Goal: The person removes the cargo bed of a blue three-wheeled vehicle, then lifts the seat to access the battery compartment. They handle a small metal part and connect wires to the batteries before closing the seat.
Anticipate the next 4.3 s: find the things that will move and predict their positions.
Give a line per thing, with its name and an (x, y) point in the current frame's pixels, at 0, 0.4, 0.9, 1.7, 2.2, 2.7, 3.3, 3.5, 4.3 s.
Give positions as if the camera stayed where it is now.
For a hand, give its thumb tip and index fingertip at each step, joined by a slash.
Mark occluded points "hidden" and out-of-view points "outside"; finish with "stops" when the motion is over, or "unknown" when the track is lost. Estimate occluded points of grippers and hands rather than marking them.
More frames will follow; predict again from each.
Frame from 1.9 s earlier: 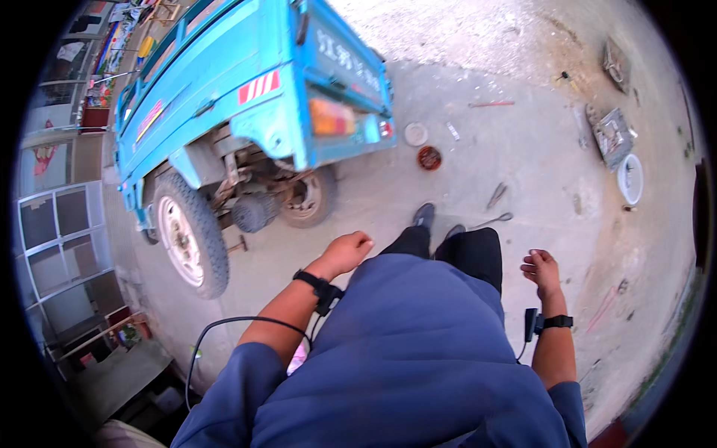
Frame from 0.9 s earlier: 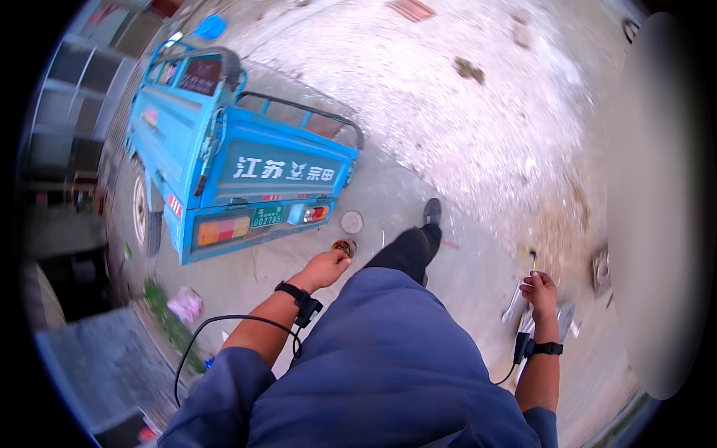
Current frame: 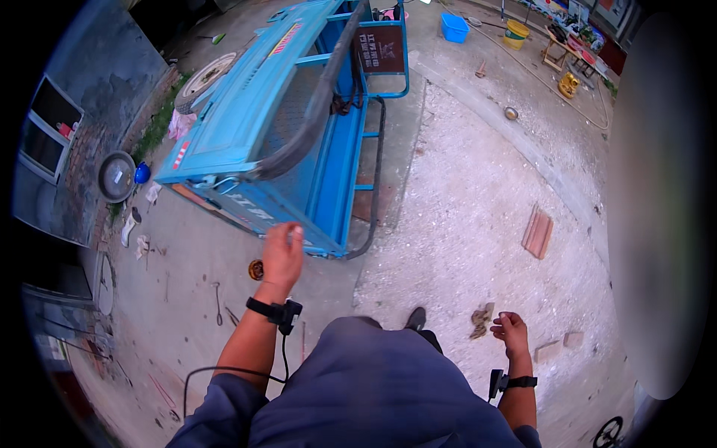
blue three-wheeled cargo vehicle: (308, 112) (308, 112) (302, 120) (289, 147) (300, 130) (300, 130) (297, 129) (296, 129) (289, 129)
left hand: (298, 231)/(297, 229) (297, 167)/(288, 157) (283, 151)/(288, 156) (283, 149)/(288, 167) (278, 155)/(285, 176) (278, 152)/(285, 173) (274, 153)/(284, 171) (273, 152)/(283, 169) (265, 151)/(276, 162)
right hand: (503, 315)/(501, 315) (483, 157)/(481, 153) (337, 74)/(330, 67) (333, 73)/(330, 77) (332, 77)/(328, 79) (330, 70)/(328, 75) (329, 66)/(326, 71) (329, 68)/(327, 74) (328, 60)/(325, 63)

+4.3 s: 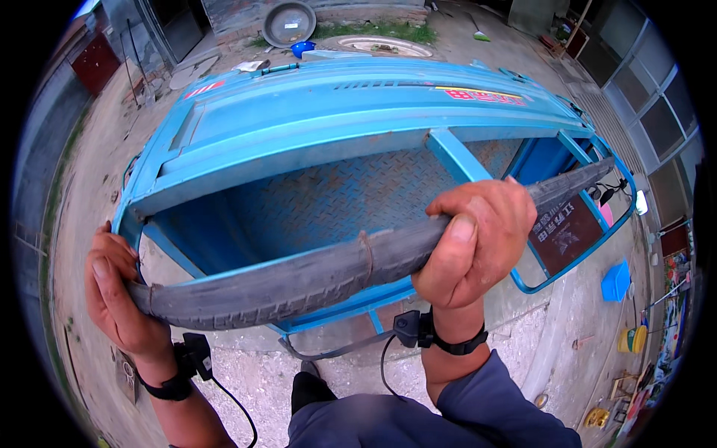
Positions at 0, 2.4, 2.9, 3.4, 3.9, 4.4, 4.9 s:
blue three-wheeled cargo vehicle: (392, 179) (292, 260) (303, 236) (328, 198) (362, 190) (347, 194) (357, 180)
left hand: (98, 262)/(125, 278) (179, 208)/(166, 178) (214, 216)/(204, 193) (229, 211)/(204, 179) (228, 199)/(202, 168) stops

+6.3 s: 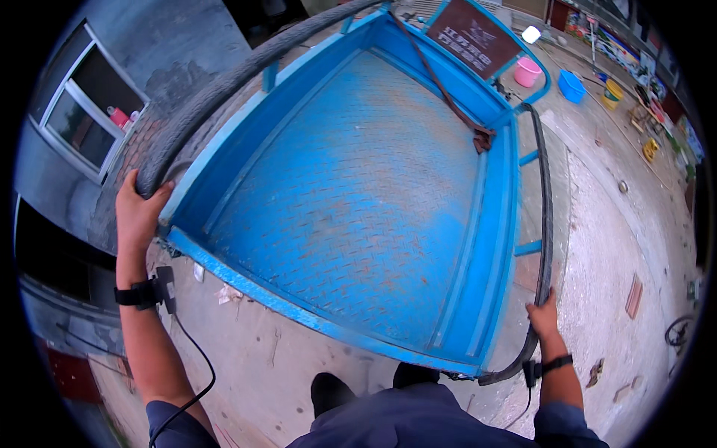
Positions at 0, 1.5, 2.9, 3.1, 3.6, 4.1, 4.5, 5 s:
blue three-wheeled cargo vehicle: (375, 168) (401, 177) (403, 186) stops
left hand: (169, 182)/(150, 174) (207, 238)/(202, 236) (227, 328)/(217, 311) (237, 348)/(226, 329) (255, 350)/(248, 329) (243, 355)/(236, 339) (241, 360)/(236, 345) (218, 397)/(211, 387)
right hand: (534, 304)/(555, 286) (545, 332)/(564, 319) (464, 337)/(511, 313) (465, 335)/(511, 311) (467, 333)/(514, 310) (486, 337)/(529, 311) (499, 335)/(541, 308) (521, 321)/(555, 297)

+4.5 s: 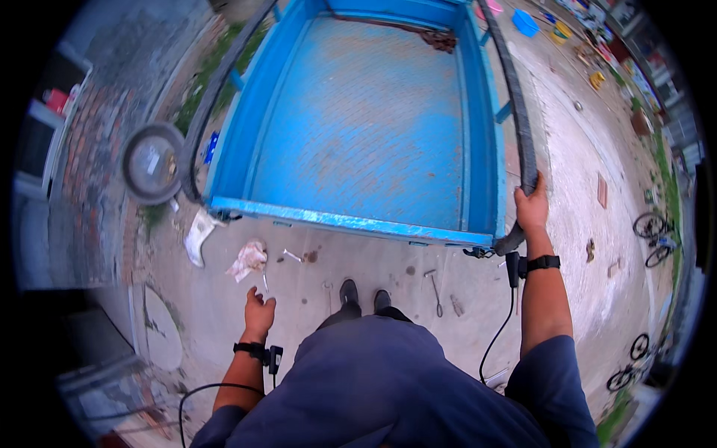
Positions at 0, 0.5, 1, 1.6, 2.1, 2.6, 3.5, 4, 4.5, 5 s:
left hand: (271, 299)/(254, 287) (264, 357)/(247, 352) (232, 357)/(223, 355) (155, 292)/(152, 291) (148, 202)/(147, 200) (223, 79)/(226, 82) (312, 42)/(322, 48) (315, 42)/(329, 46) stops
right hand: (520, 189)/(541, 170) (526, 180)/(543, 165) (472, 150)/(502, 132) (221, 109)/(252, 99) (224, 123)/(251, 111) (219, 93)/(246, 91) (269, 21)/(292, 11) (266, 14)/(277, 18) stops

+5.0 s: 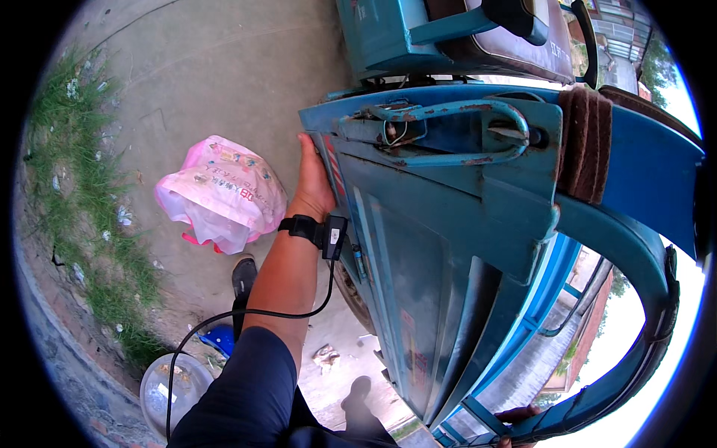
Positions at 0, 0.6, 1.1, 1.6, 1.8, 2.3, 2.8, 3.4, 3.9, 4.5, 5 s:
left hand: (299, 132)/(345, 129) (302, 136)/(339, 133) (297, 126)/(344, 123) (301, 129)/(343, 126) (309, 143)/(349, 143) (312, 132)/(342, 137) (320, 137)/(351, 139) (320, 160)/(348, 166) (327, 173)/(332, 168) (320, 137)/(357, 140) (313, 133)/(362, 140)
right hand: (503, 437)/(513, 414) (503, 438)/(511, 416) (504, 441)/(512, 418) (499, 441)/(510, 418) (508, 434)/(514, 414) (515, 432)/(525, 415) (520, 432)/(530, 418) (515, 432)/(524, 422) (508, 434)/(520, 420) (505, 438)/(515, 416) (506, 441)/(521, 416)

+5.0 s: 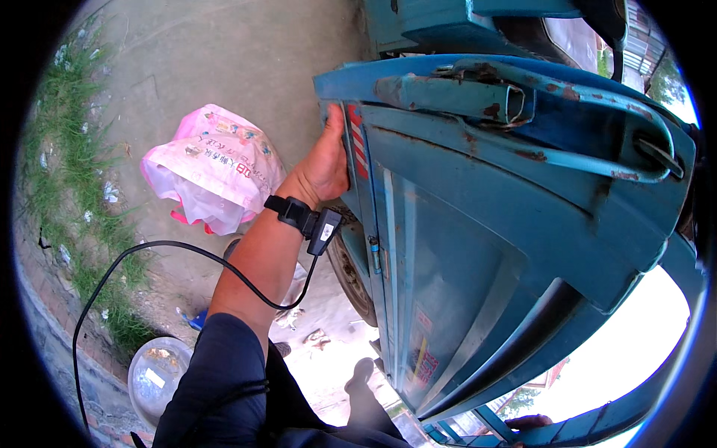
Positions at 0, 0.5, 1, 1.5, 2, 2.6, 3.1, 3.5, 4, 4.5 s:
left hand: (333, 103)/(385, 116) (333, 104)/(387, 118) (341, 108)/(388, 118) (344, 138)/(361, 156) (241, 267)/(242, 265) (164, 408)/(153, 392) unknown
right hand: (515, 447)/(528, 420) (514, 444)/(529, 422) (515, 438)/(523, 424) (515, 436)/(525, 419) (506, 412)/(536, 388) (496, 418)/(526, 389) (501, 432)/(532, 398) unknown

